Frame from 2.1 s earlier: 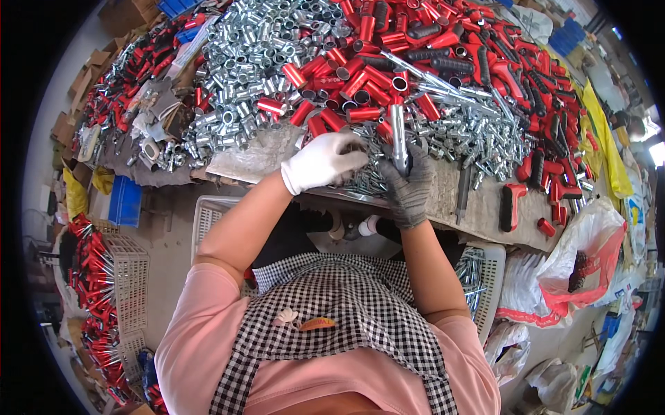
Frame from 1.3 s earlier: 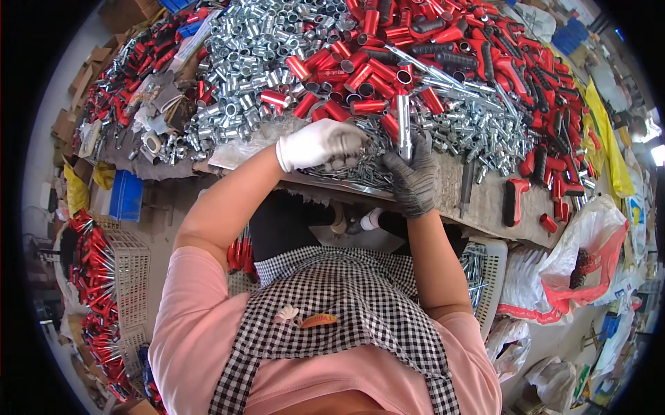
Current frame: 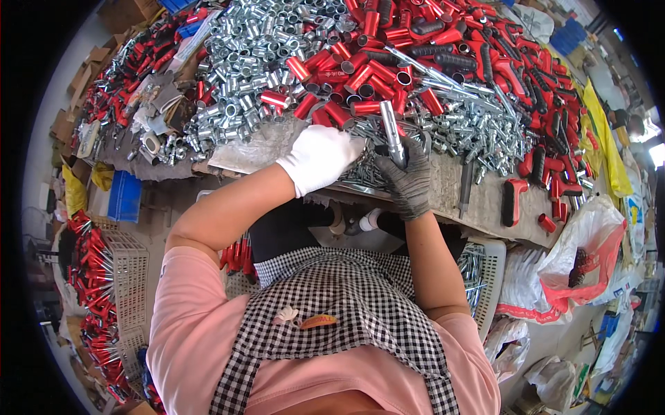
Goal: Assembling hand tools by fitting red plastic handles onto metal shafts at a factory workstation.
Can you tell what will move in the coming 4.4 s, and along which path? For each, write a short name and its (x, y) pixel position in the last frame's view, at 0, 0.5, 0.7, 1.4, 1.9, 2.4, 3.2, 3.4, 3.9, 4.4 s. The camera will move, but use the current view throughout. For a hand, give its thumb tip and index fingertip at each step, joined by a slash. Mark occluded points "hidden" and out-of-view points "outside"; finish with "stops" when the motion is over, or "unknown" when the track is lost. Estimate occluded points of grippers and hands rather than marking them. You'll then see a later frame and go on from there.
silver metal shaft with black grip: (393, 135) (396, 140) (396, 139) (396, 136) (410, 129) (414, 137) (420, 128) (384, 154) (385, 203) (365, 227)
left hand: (346, 158)/(351, 144) (360, 174)/(351, 188) (363, 172)/(345, 187) (351, 145)/(348, 125) (346, 134)/(339, 119) (352, 159)/(357, 136) (279, 141)/(284, 115) (273, 143)/(281, 125) (302, 166)/(314, 158) (342, 240)/(356, 219)
right hand: (375, 160)/(394, 139) (375, 165)/(398, 148) (378, 164)/(398, 147) (378, 162)/(394, 140) (388, 148)/(399, 141) (392, 157)/(408, 139) (413, 141)/(418, 130) (395, 189)/(400, 163) (400, 228)/(401, 206) (375, 251)/(376, 207)

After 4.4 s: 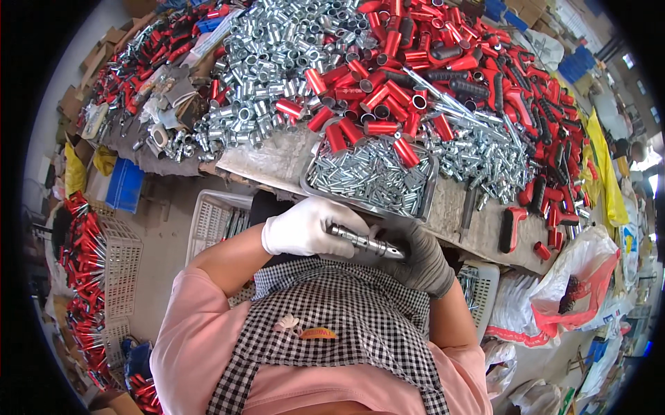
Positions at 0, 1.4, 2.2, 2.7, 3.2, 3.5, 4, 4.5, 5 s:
silver metal shaft with black grip: (370, 244) (424, 180) (422, 180) (435, 172) (418, 188) (390, 238) (390, 261) hidden hidden
silver metal outer tube: hidden hidden hidden (412, 25) (358, 143) (338, 211) (352, 245) (351, 254) (371, 236)
left hand: (347, 255)/(362, 236) (408, 151)/(412, 133) (402, 35)/(396, 34) (401, 37)/(393, 30) (317, 142)/(339, 132) (306, 189)/(321, 190) (333, 223)/(334, 227) (352, 233)/(350, 240) (342, 166)/(348, 153)
right hand: (376, 268)/(382, 225) (424, 198)/(427, 188) (419, 196)/(425, 185) (433, 185)/(434, 177) (423, 211)/(431, 195) (390, 255)/(396, 235) (370, 273)/(379, 252) (347, 274)/(354, 245) (373, 264)/(383, 243)

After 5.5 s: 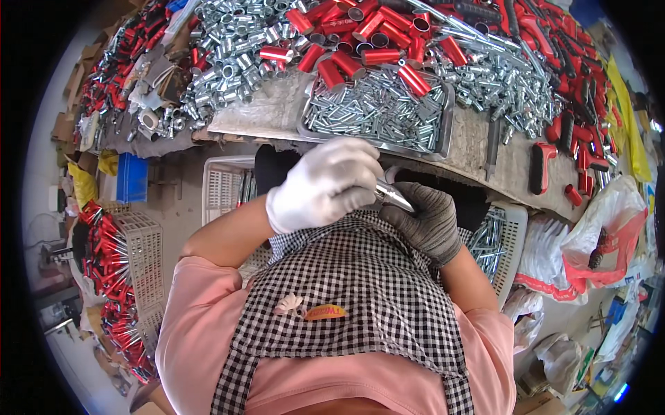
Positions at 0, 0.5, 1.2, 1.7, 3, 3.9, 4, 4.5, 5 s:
silver metal outer tube: (387, 194) (375, 205) (386, 174) (397, 164) (362, 179) (342, 204) (340, 206) (321, 200) (320, 199)
red cylindrical sleeve: hidden hidden hidden (372, 20) (321, 132) (345, 174) (354, 174) (327, 169) (328, 171)
left hand: (373, 197)/(367, 185) (364, 221)/(364, 200) (349, 94)/(352, 59) (378, 31)/(356, 14) (296, 117)/(322, 103) (367, 164)/(377, 174) (366, 182)/(373, 189) (342, 199)/(339, 197) (342, 202)/(336, 196)
right hand: (381, 215)/(388, 190) (372, 222)/(382, 195) (405, 214)/(403, 180) (406, 211)/(407, 175) (384, 219)/(359, 196) (351, 223)/(349, 191) (367, 213)/(366, 179) (340, 237)/(322, 192) (357, 248)/(368, 230)

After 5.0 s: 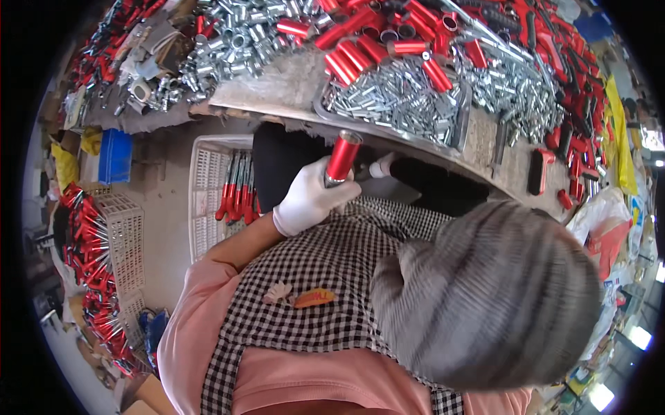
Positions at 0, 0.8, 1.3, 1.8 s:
red cylindrical sleeve: (343, 157) (354, 167) (350, 165) (354, 172)
right hand: (394, 240)/(404, 221) (432, 242)/(439, 217) (452, 259)/(463, 221) (374, 205)/(369, 128)

